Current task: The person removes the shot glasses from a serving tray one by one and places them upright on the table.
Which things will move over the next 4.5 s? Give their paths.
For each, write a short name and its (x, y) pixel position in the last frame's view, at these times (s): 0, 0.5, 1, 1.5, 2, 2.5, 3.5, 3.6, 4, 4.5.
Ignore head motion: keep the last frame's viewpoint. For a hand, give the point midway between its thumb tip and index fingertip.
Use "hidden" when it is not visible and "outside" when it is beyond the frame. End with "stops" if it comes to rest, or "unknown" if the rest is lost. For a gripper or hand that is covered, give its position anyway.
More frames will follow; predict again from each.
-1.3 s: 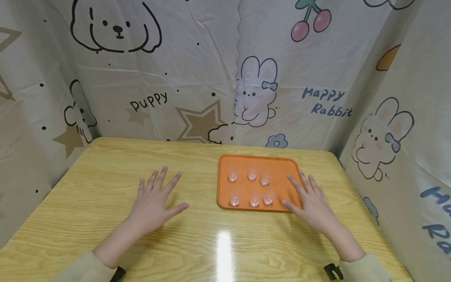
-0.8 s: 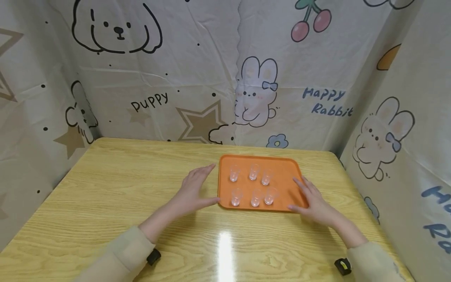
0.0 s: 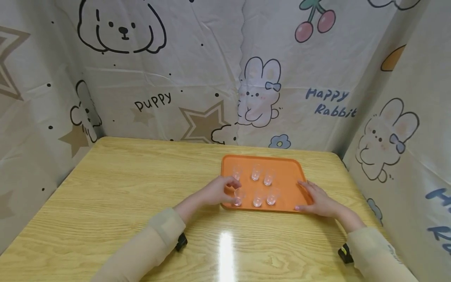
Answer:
clear shot glass: (237, 198) (235, 198) (224, 184) (210, 157) (206, 155) (203, 159) stops
left hand: (240, 193) (237, 193) (225, 180) (211, 154) (208, 152) (204, 156) (211, 153) (216, 158) (242, 178) (259, 191)

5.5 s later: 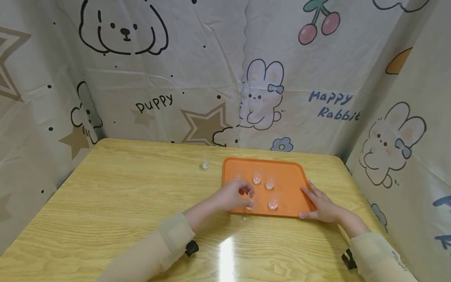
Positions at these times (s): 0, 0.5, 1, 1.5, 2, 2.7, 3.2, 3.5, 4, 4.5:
clear shot glass: (249, 201) (224, 174) (193, 155) (189, 159) stops
left hand: (251, 199) (226, 171) (196, 152) (191, 154) (190, 156) (191, 152) (216, 159) (237, 166) (264, 182) (275, 194)

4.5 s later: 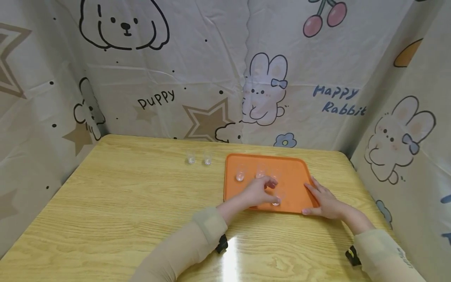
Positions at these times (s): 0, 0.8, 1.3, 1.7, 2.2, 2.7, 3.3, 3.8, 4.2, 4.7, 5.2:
clear shot glass: (276, 197) (273, 196) (261, 178) (241, 157) (200, 137) (171, 144) (174, 156) stops
left hand: (277, 190) (275, 190) (266, 173) (243, 152) (201, 133) (173, 139) (175, 151) (175, 148) (177, 145) (195, 147) (222, 155)

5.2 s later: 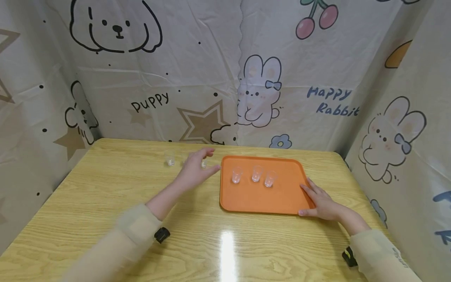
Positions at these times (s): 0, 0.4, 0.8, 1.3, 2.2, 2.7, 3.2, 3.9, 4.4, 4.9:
clear shot glass: (235, 176) (235, 176) (235, 176) (236, 175) (213, 172) (201, 176) stops
left hand: (217, 157) (230, 163) (237, 169) (238, 171) (215, 167) (204, 170) (203, 172) (209, 161) (232, 157) (252, 164)

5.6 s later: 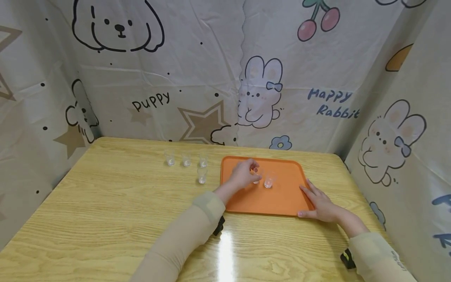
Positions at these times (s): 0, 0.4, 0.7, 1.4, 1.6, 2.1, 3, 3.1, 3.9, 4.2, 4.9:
clear shot glass: (255, 176) (252, 176) (248, 171) (217, 160) (205, 161) (184, 167) (185, 176) stops
left hand: (259, 171) (256, 170) (251, 165) (220, 154) (208, 155) (186, 163) (187, 169) (187, 168) (210, 155) (228, 153) (264, 161)

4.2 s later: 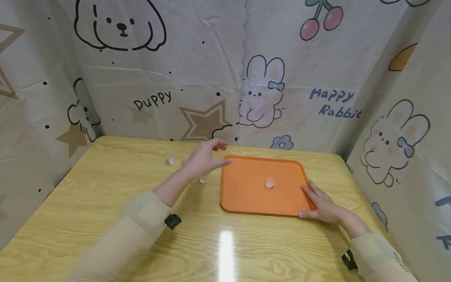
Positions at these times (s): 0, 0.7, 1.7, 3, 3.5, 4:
clear shot glass: (270, 182) (270, 182) (269, 180) (210, 151) (172, 160) (167, 174)
left hand: (230, 153) (266, 161) (272, 174) (212, 148) (174, 155) (168, 167)

